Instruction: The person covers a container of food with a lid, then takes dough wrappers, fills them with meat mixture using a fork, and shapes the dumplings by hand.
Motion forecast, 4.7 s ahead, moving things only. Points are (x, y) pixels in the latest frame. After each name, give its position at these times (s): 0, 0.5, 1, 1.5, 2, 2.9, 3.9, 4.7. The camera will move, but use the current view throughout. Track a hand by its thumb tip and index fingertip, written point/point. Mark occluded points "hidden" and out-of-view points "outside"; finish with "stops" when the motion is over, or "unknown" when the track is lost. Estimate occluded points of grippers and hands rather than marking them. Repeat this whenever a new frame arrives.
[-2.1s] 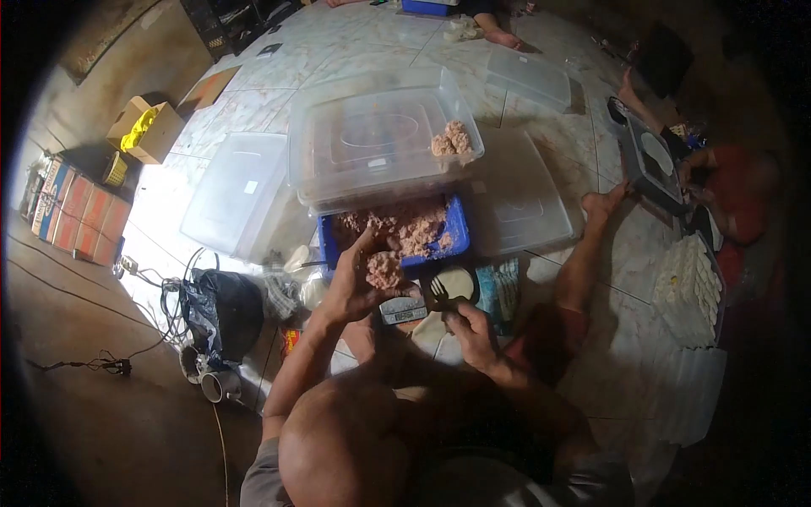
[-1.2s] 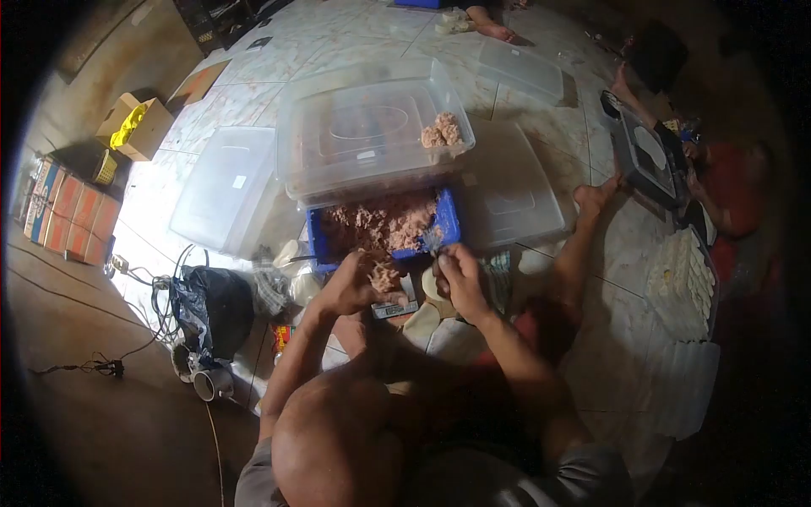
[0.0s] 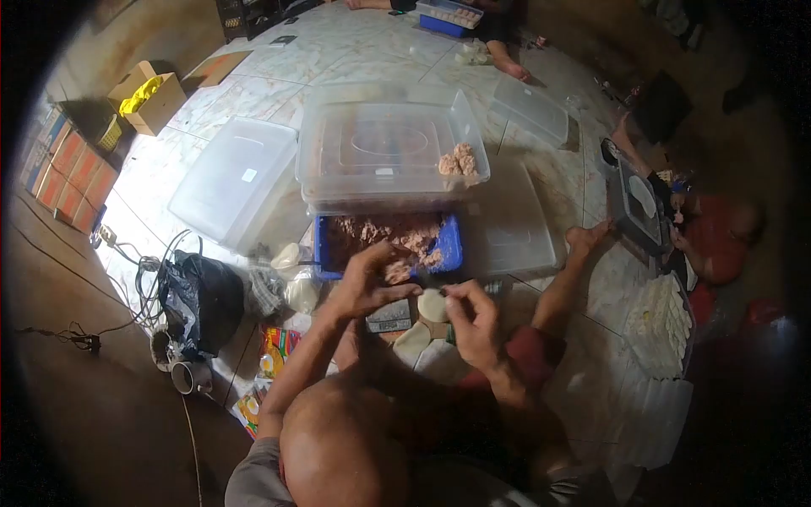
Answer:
metal fork: (436, 288) (447, 261) (434, 261) (418, 321) (416, 317) (402, 262) (406, 278) (391, 314)
meat-filled dumpling: (398, 270) (356, 293) (367, 296) (364, 326) (353, 315) (351, 318) (376, 286) (373, 310)
left hand: (411, 285)/(401, 264) (385, 307)/(373, 290) (385, 310)/(371, 293) (369, 334)/(365, 322) (374, 331)/(368, 311) (368, 327)/(355, 310) (390, 297)/(379, 281) (377, 322)/(373, 295)
right hand: (444, 298)/(442, 294) (466, 265)/(462, 257) (448, 266)/(445, 260) (428, 327)/(426, 322) (430, 324)/(427, 320) (418, 266)/(414, 260) (420, 287)/(418, 285) (404, 314)/(404, 314)

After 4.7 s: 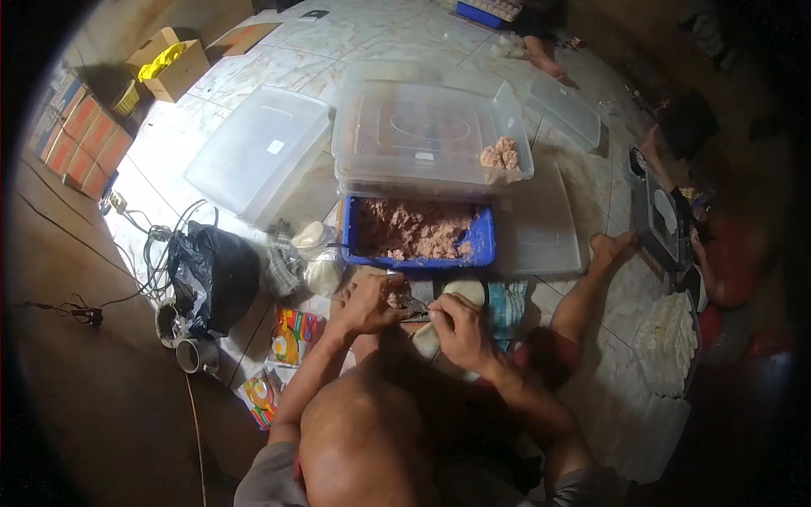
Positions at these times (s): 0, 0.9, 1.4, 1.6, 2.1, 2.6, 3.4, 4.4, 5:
metal fork: (424, 308) (452, 281) (448, 300) (498, 287) hidden hidden (535, 246) hidden (529, 233)
meat-filled dumpling: (398, 299) (415, 291) (412, 286) (416, 257) (469, 123) (486, 147) stops
teal and white cloth: (507, 309) (507, 309) (507, 309) (507, 309) (507, 309) (507, 309) (507, 309) (535, 279) (486, 328)
left hand: (405, 313)/(403, 285) (426, 311)/(412, 271) (437, 302)/(431, 275) (445, 285)/(445, 255) (500, 132)/(485, 125) (551, 132)/(511, 137) (464, 335)/(462, 324) (501, 369)/(515, 340) (433, 331)/(448, 326)
right hand: (439, 309)/(438, 310) (472, 287)/(468, 284) (462, 305)/(463, 302) (508, 302)/(506, 297) (552, 309)/(547, 311) (539, 305)/(535, 307) (543, 254)/(543, 247) (532, 273)/(547, 257) (539, 245)/(541, 243)

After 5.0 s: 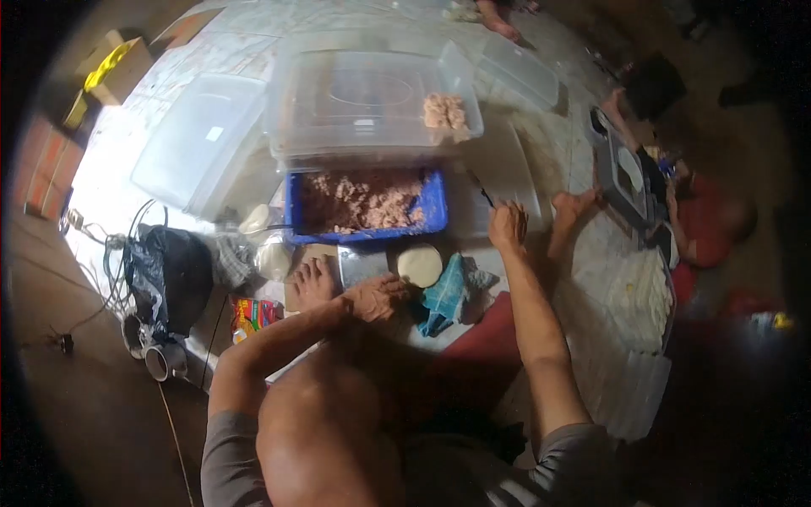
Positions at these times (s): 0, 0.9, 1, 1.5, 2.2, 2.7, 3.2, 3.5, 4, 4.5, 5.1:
metal fork: (484, 194) (357, 198) (361, 205) (386, 207) (401, 266) (414, 202) (413, 195) (395, 257) (394, 281) (405, 272) (383, 241)
round dough wrapper: hidden (395, 299) (395, 301) (387, 303) (355, 241) (345, 273) (349, 288) (369, 271) (354, 269) (361, 271) (355, 276)
left hand: (390, 305)/(405, 298) (403, 305)/(393, 305) (401, 303)/(395, 299) (394, 288)/(396, 291) (300, 209)/(358, 203) (321, 242)/(350, 251) (315, 247)/(359, 264) (330, 220)/(392, 248) (328, 225)/(382, 240) (336, 231)/(388, 249) (381, 284)/(387, 259)
right hand: (496, 206)/(497, 203) (369, 198)/(369, 199) (371, 205)/(371, 205) (400, 209)/(398, 203) (414, 273)/(404, 264) (440, 210)/(434, 204) (430, 194)/(427, 192) (424, 255)/(410, 255) (420, 292)/(409, 283) (430, 284)/(423, 272) (397, 269)/(391, 254)

